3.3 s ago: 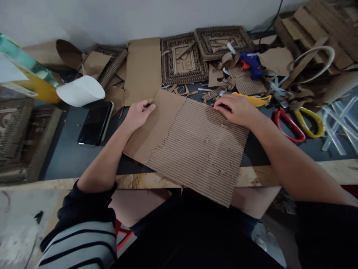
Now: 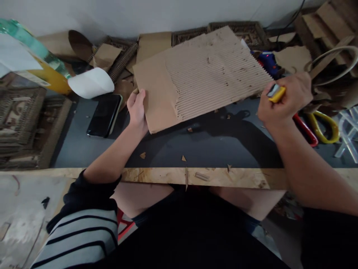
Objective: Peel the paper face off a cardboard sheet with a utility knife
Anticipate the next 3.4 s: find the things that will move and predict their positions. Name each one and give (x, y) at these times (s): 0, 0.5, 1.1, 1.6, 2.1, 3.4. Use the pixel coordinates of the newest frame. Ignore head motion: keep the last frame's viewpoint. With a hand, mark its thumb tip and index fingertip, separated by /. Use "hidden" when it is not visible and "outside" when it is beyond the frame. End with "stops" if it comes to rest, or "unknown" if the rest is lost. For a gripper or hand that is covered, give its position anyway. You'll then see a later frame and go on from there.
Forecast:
partly peeled corrugated cardboard sheet: (199, 78) (190, 70) (191, 72) (190, 74) (185, 74) (192, 97)
yellow utility knife: (277, 93) (241, 102) (245, 98) (235, 106) (227, 113) (265, 51)
left hand: (143, 83)/(142, 94) (176, 100)/(168, 101) (185, 121)/(183, 113) (189, 132)/(194, 129) (188, 134)/(196, 129) (146, 73)/(159, 76)
right hand: (254, 87)/(264, 90) (223, 100)/(224, 100) (228, 96)/(219, 108) (211, 104)/(214, 115) (210, 108)/(213, 120) (248, 67)/(248, 65)

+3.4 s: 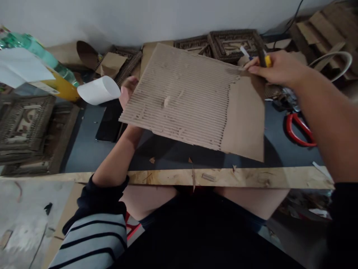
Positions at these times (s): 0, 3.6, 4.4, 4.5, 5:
partly peeled corrugated cardboard sheet: (197, 101) (181, 87) (182, 86) stops
yellow utility knife: (266, 60) (240, 121) (242, 121) (242, 121) (245, 120)
left hand: (156, 81)/(166, 83) (146, 101)/(143, 100) (147, 102)/(144, 101) (148, 102)/(145, 100) (152, 98)/(146, 97)
right hand: (250, 72)/(249, 71) (218, 115)/(225, 121) (218, 114)/(225, 120) (219, 115)/(226, 119) (224, 111)/(231, 116)

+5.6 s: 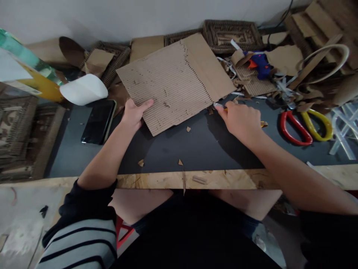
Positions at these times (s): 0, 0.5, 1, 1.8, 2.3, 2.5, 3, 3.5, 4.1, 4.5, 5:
partly peeled corrugated cardboard sheet: (176, 82) (168, 82) (175, 86) (178, 88) (179, 85) (179, 86) (181, 94) (185, 102) (184, 107) (182, 97) (183, 97)
yellow utility knife: (241, 115) (253, 99) (234, 111) (225, 118) (226, 118) (232, 119) (227, 119) (231, 124) (276, 83) (231, 119) (229, 122)
left hand: (154, 101)/(145, 95) (150, 98)/(140, 94) (152, 101)/(141, 95) (153, 104)/(143, 95) (154, 104)/(143, 95) (154, 104)/(144, 95) (154, 106)/(146, 98) (156, 111)/(150, 100) (152, 109)/(146, 96) (150, 104)/(142, 95) (152, 105)/(143, 95)
right hand: (217, 106)/(226, 112) (237, 95)/(247, 98) (219, 108)/(225, 105) (216, 119)/(210, 114) (214, 121)/(211, 118) (217, 118)/(209, 123) (219, 120)/(211, 117) (216, 130)/(212, 128) (220, 103)/(223, 111) (218, 113)/(220, 117) (217, 118)/(224, 124)

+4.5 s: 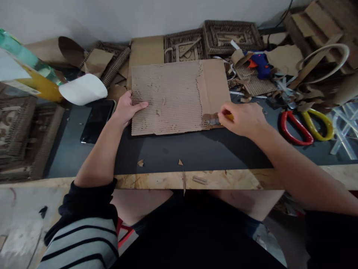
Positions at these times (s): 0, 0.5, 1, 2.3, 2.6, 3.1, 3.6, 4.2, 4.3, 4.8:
yellow utility knife: (231, 118) (229, 121) (232, 111) (246, 114) (246, 114) (246, 114) (246, 114) (241, 106) (238, 106) (237, 119)
right hand: (218, 113)/(220, 116) (217, 118)/(224, 123) (223, 106)/(225, 111) (208, 116)/(207, 121) (208, 113)/(211, 117) (206, 116)/(208, 119) (216, 101)/(218, 107) (227, 103)/(229, 101) (224, 106)/(220, 100) (220, 115)/(231, 123)

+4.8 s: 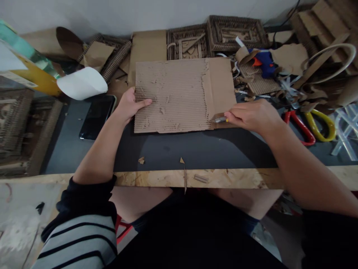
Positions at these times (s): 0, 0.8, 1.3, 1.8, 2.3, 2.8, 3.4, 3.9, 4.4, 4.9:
yellow utility knife: (242, 117) (241, 108) (251, 107) (251, 107) (243, 103) (237, 107) (236, 117) (235, 108) (244, 105) (244, 105)
right hand: (223, 114)/(234, 122) (230, 95)/(231, 100) (208, 120)/(207, 123) (220, 105)/(216, 108) (231, 101)/(235, 100) (222, 108)/(218, 106) (219, 120)/(212, 116) (220, 108)/(217, 101) (205, 117)/(203, 119) (210, 116)/(205, 118)

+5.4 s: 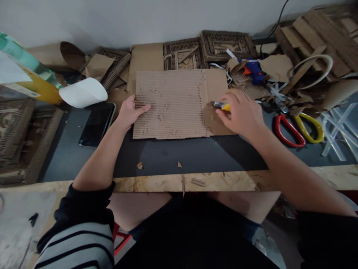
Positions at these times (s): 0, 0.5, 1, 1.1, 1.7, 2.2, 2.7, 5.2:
partly peeled corrugated cardboard sheet: (182, 103) (183, 103) (183, 103) (183, 102) (182, 102) (182, 103) (182, 102) (200, 126)
yellow utility knife: (234, 109) (228, 121) (227, 123) (226, 123) (233, 109) (236, 108) (236, 108) (248, 103)
left hand: (153, 107)/(145, 99) (152, 107)/(145, 99) (151, 107)/(145, 99) (151, 107)/(144, 99) (153, 107)/(145, 99) (153, 107)/(146, 99) (153, 107)/(145, 99) (151, 105)/(154, 105)
right hand: (216, 110)/(217, 105) (218, 120)/(210, 116) (216, 126)/(210, 122) (214, 125)/(209, 120) (219, 109)/(216, 104) (204, 121)/(202, 123) (208, 114)/(205, 116) (226, 107)/(232, 105)

